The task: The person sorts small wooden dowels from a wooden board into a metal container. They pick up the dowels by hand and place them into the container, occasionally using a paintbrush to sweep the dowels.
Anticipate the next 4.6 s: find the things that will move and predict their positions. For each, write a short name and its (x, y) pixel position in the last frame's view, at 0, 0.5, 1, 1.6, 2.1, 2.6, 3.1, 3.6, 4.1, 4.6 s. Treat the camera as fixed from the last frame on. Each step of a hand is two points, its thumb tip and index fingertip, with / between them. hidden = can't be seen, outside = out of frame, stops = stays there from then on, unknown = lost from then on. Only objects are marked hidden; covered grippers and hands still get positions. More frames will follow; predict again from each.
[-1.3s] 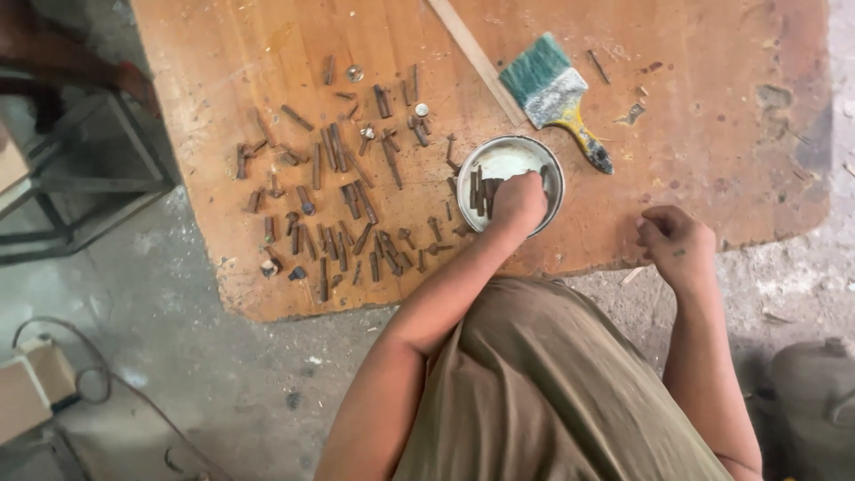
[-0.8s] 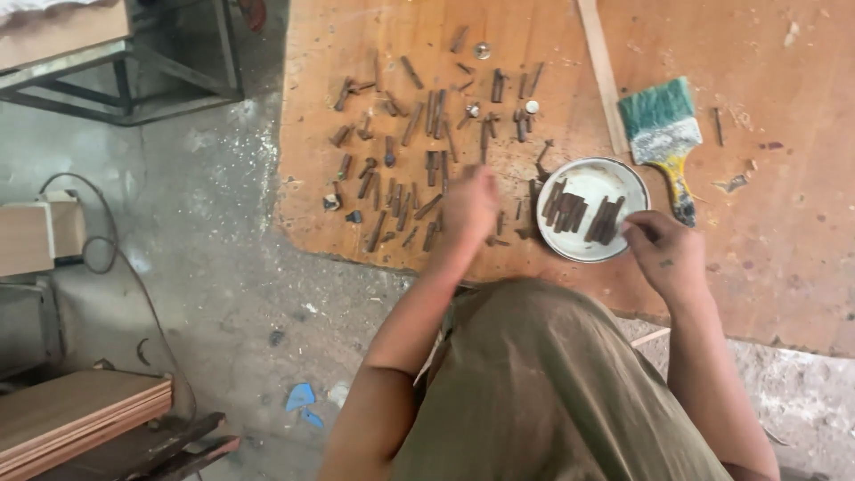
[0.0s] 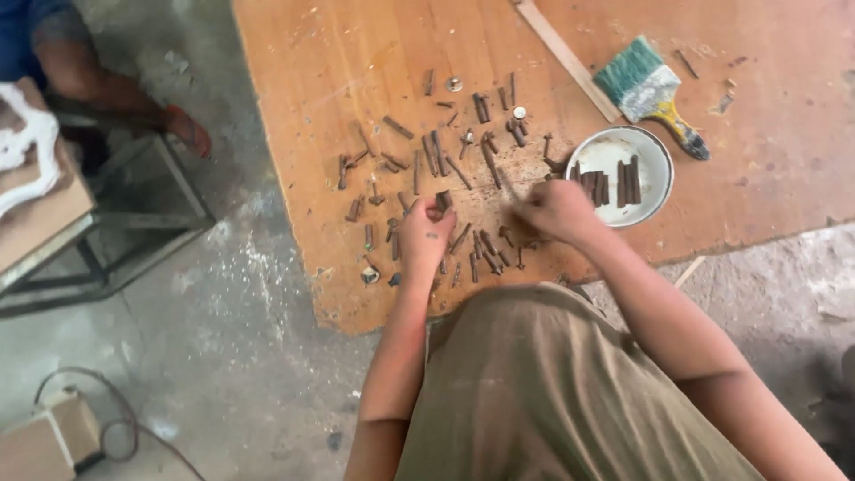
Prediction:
pair of short brown dowels: (441, 203) (544, 189) (579, 175) (612, 161) (612, 161) (612, 161) hidden hidden hidden hidden
long brown dowel: (490, 164) (490, 164) (490, 164) (490, 164) (486, 181) (649, 187) (590, 168) (594, 169) stops
thin brown dowel: (458, 171) (458, 171) (458, 171) (458, 171) (458, 171) (481, 191) (511, 222) hidden hidden hidden
left hand: (457, 213)/(444, 208) (564, 205)/(546, 196) (628, 164)/(629, 153) (467, 209)/(463, 207) (436, 219)/(434, 216) (475, 200)/(474, 191) (520, 228)/(519, 221) (612, 187)/(610, 173) (444, 160)/(429, 170) (448, 193)/(436, 197)
right hand: (516, 217)/(526, 216) (619, 208)/(624, 213) (734, 228)/(740, 221) (621, 202)/(617, 194) (484, 197)/(496, 198) (651, 194)/(652, 184) (600, 176)/(598, 163) (732, 218)/(728, 209) (684, 207)/(676, 201) (472, 197)/(478, 194)

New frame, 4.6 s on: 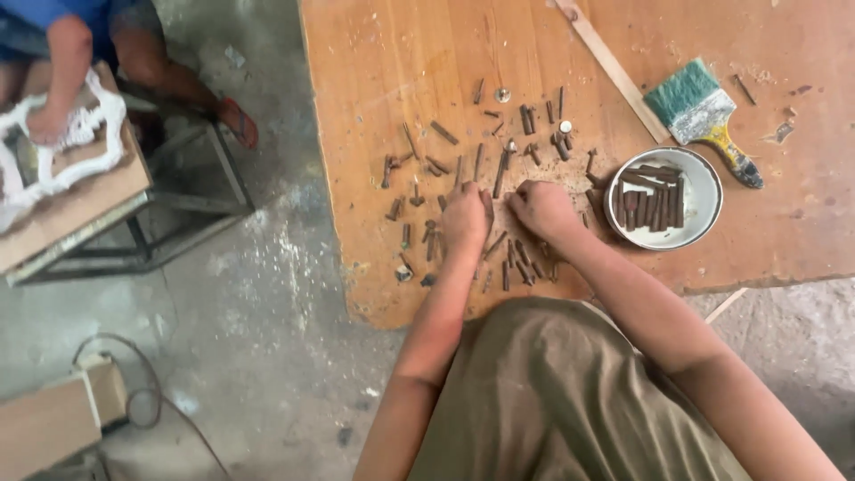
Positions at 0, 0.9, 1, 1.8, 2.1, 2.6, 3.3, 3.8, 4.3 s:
thick brown dowel: (501, 172) (657, 195) (644, 178) (644, 188) (644, 188) (644, 188) hidden hidden hidden
slim brown dowel: (478, 162) (527, 160) (556, 164) (650, 177) (650, 177) (650, 177) hidden hidden hidden
brown wooden dowel: (460, 171) (460, 171) (460, 171) (460, 171) (472, 184) (494, 206) (497, 187) (558, 193) (624, 200)
short brown dowel: (437, 164) (437, 164) (437, 164) (437, 164) (437, 164) (437, 164) (403, 165) (454, 174) (514, 185)
left hand: (487, 194)/(475, 198) (520, 181)/(512, 181) (549, 180)/(542, 184) (622, 168)/(621, 167) (463, 183)/(449, 177) (382, 204)/(379, 197) (381, 194)/(380, 173) (387, 175)/(382, 166) (531, 196)/(522, 187)
right hand: (511, 199)/(516, 198) (670, 215)/(682, 212) (657, 198)/(671, 195) (761, 255)/(762, 248) (736, 257)/(730, 256) (481, 208)/(482, 203) (472, 205)/(487, 193) (614, 190)/(631, 180) (624, 211)/(631, 200)

